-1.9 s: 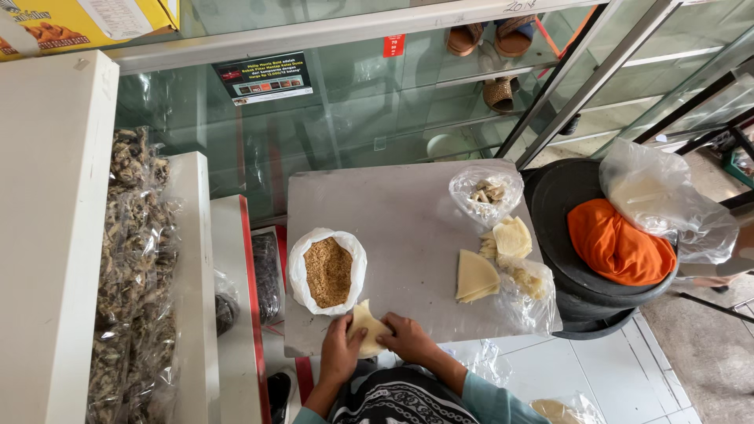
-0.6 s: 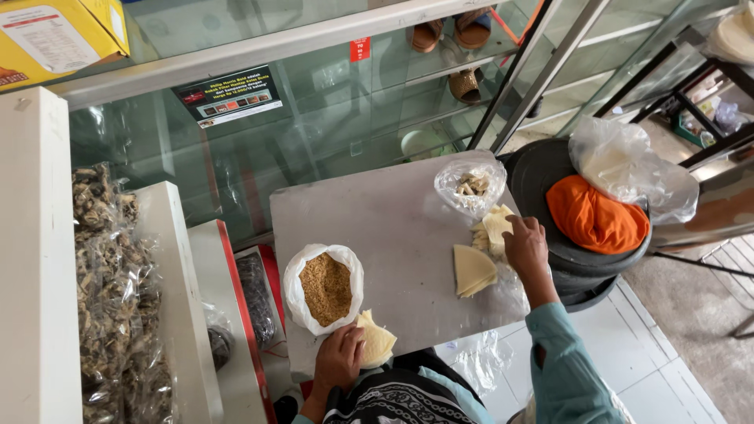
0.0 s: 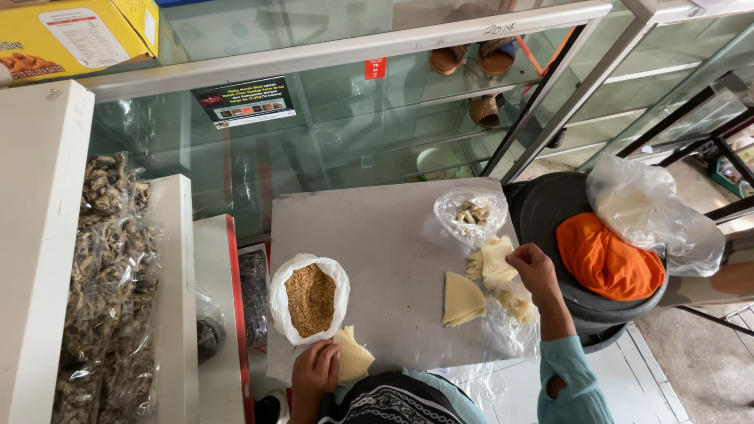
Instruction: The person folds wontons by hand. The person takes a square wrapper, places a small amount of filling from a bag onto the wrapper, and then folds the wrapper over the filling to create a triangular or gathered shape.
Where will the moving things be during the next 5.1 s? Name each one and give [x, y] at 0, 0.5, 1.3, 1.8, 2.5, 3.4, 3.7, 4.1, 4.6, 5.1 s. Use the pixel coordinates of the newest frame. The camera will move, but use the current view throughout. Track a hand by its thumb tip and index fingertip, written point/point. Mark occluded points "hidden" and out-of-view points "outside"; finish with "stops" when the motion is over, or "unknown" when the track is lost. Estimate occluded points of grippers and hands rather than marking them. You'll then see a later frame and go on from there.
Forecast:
thin triangular wonton wrapper: [500, 258] [428, 301] [405, 290] [394, 285] [411, 279] [406, 284] stops
left hand: [336, 353]/[336, 344] [403, 300]/[407, 293] [388, 303]/[394, 295] [386, 286]/[388, 271] [392, 273]/[394, 270] [415, 329]/[410, 299] stops
right hand: [508, 259]/[515, 257] [436, 292]/[428, 291] [435, 307]/[429, 295] [402, 290]/[404, 280] [424, 276]/[422, 280] [517, 308]/[514, 301] [521, 311]/[525, 303] [509, 300]/[515, 306] [511, 298]/[502, 294] [417, 284]/[402, 269]

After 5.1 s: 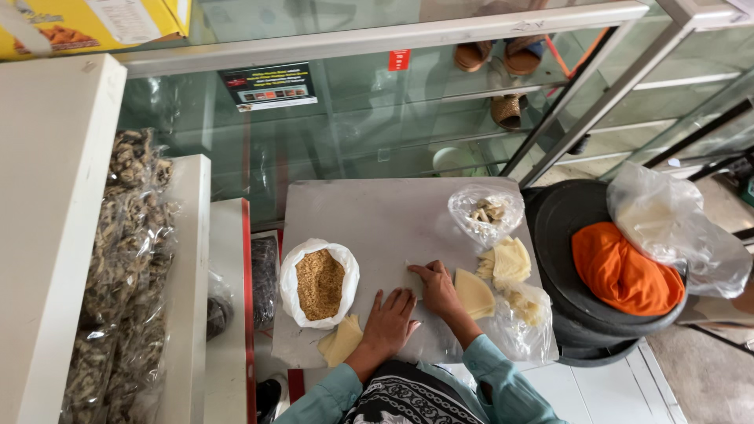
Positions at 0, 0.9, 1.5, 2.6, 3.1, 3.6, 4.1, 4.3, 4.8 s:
left hand: [418, 324]/[414, 294] [420, 325]/[414, 296] [419, 325]/[412, 295] [416, 328]/[407, 304] [415, 329]/[409, 299] [416, 330]/[409, 301] [406, 299]/[395, 291] [403, 296]/[398, 290] [400, 290]/[388, 279]
right hand: [423, 280]/[410, 264] [431, 270]/[408, 258] [442, 289]/[431, 276] [380, 275]/[381, 275] [422, 298]/[413, 280] [439, 309]/[426, 284] [428, 297]/[437, 290] [426, 296]/[429, 291] [428, 292]/[426, 281]

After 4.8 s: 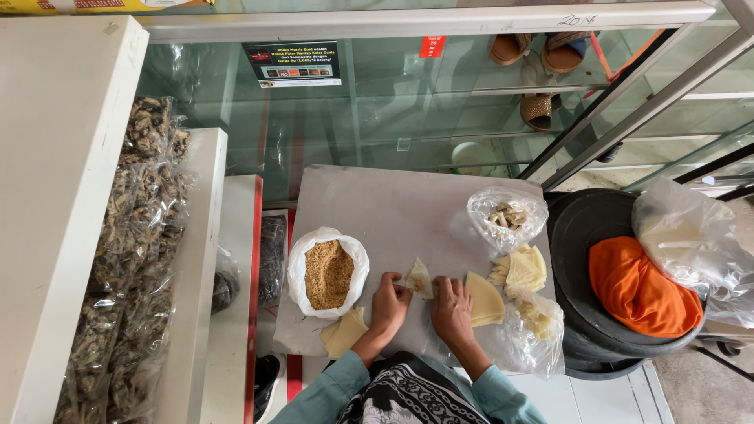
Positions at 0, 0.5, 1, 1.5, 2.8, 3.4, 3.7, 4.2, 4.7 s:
thin triangular wonton wrapper: [418, 280] [406, 281] [403, 295] [424, 278] [422, 278] [423, 277] stops
left hand: [409, 288]/[398, 276] [408, 291]/[398, 282] [401, 302]/[400, 299] [414, 289]/[407, 285] [412, 289]/[415, 280] [415, 292]/[417, 285] [414, 302]/[418, 289] [413, 294]/[414, 288] [413, 287]/[415, 282]
right hand: [437, 293]/[437, 282] [415, 280]/[408, 266] [405, 276]/[407, 274] [432, 290]/[439, 276] [433, 290]/[436, 283] [425, 297]/[425, 290] [430, 302]/[422, 290] [425, 299]/[422, 290] [427, 286]/[428, 279]

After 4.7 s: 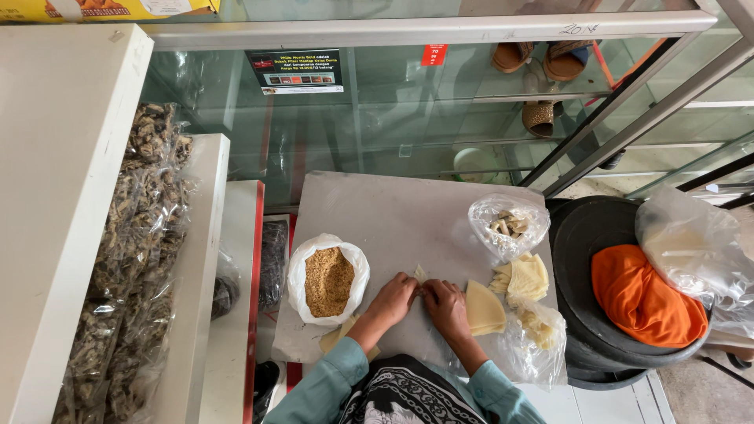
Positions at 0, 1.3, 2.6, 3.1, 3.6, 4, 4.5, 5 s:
left hand: [412, 292]/[414, 288] [413, 285]/[411, 284] [409, 282]/[408, 280] [410, 281]/[412, 276] [399, 265]/[398, 262] [399, 275]/[400, 268] stops
right hand: [426, 292]/[427, 285] [424, 292]/[422, 289] [423, 287]/[422, 282] [430, 288]/[423, 276] [430, 293]/[426, 266] [428, 273]/[422, 247] [435, 271]/[421, 243] [421, 271]/[422, 263]

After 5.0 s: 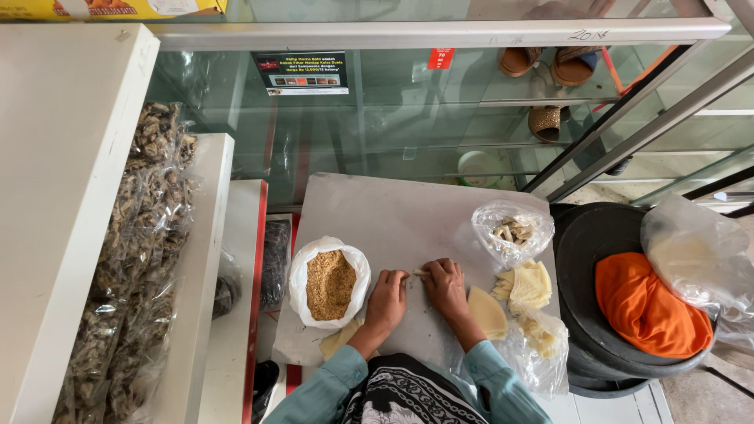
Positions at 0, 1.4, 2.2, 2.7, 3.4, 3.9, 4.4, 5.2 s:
thin triangular wonton wrapper: [418, 273] [434, 301] hidden hidden hidden hidden hidden hidden
thin triangular wonton wrapper: hidden hidden [480, 319] [480, 319] [477, 316] [479, 314] [449, 298] [449, 331]
left hand: [403, 284]/[405, 275] [429, 292]/[425, 282] [416, 290]/[424, 289] [425, 313]/[428, 315] [430, 324]/[428, 321] [431, 325]/[429, 324] [436, 307]/[457, 327] [435, 291]/[455, 307]
right hand: [424, 276]/[425, 268] [443, 306]/[440, 300] [520, 249]/[526, 239] [490, 319]/[494, 310] [489, 319]/[494, 311] [495, 316]/[499, 313] [462, 310]/[466, 301] [462, 321]/[465, 315]

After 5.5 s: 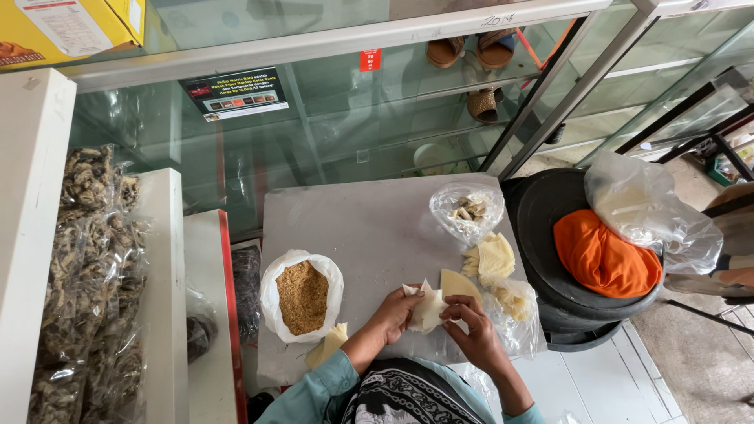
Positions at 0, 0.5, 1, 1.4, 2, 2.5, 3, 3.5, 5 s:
thin triangular wonton wrapper: [426, 307] [443, 314] [483, 346] [410, 332] [392, 291] [399, 296] stops
left hand: [420, 291]/[426, 287] [437, 296]/[449, 300] [458, 291]/[454, 275] [365, 294]/[367, 287] [398, 334]/[399, 311] [400, 329]/[399, 313] [391, 320]/[395, 315] [388, 321]/[391, 316] [397, 335]/[394, 313]
right hand: [443, 327]/[444, 318] [460, 301]/[460, 294] [488, 319]/[487, 311] [404, 305]/[405, 299] [397, 287]/[391, 279] [454, 278]/[448, 265] [504, 301]/[512, 292] [501, 298]/[508, 299] [409, 302]/[387, 280]

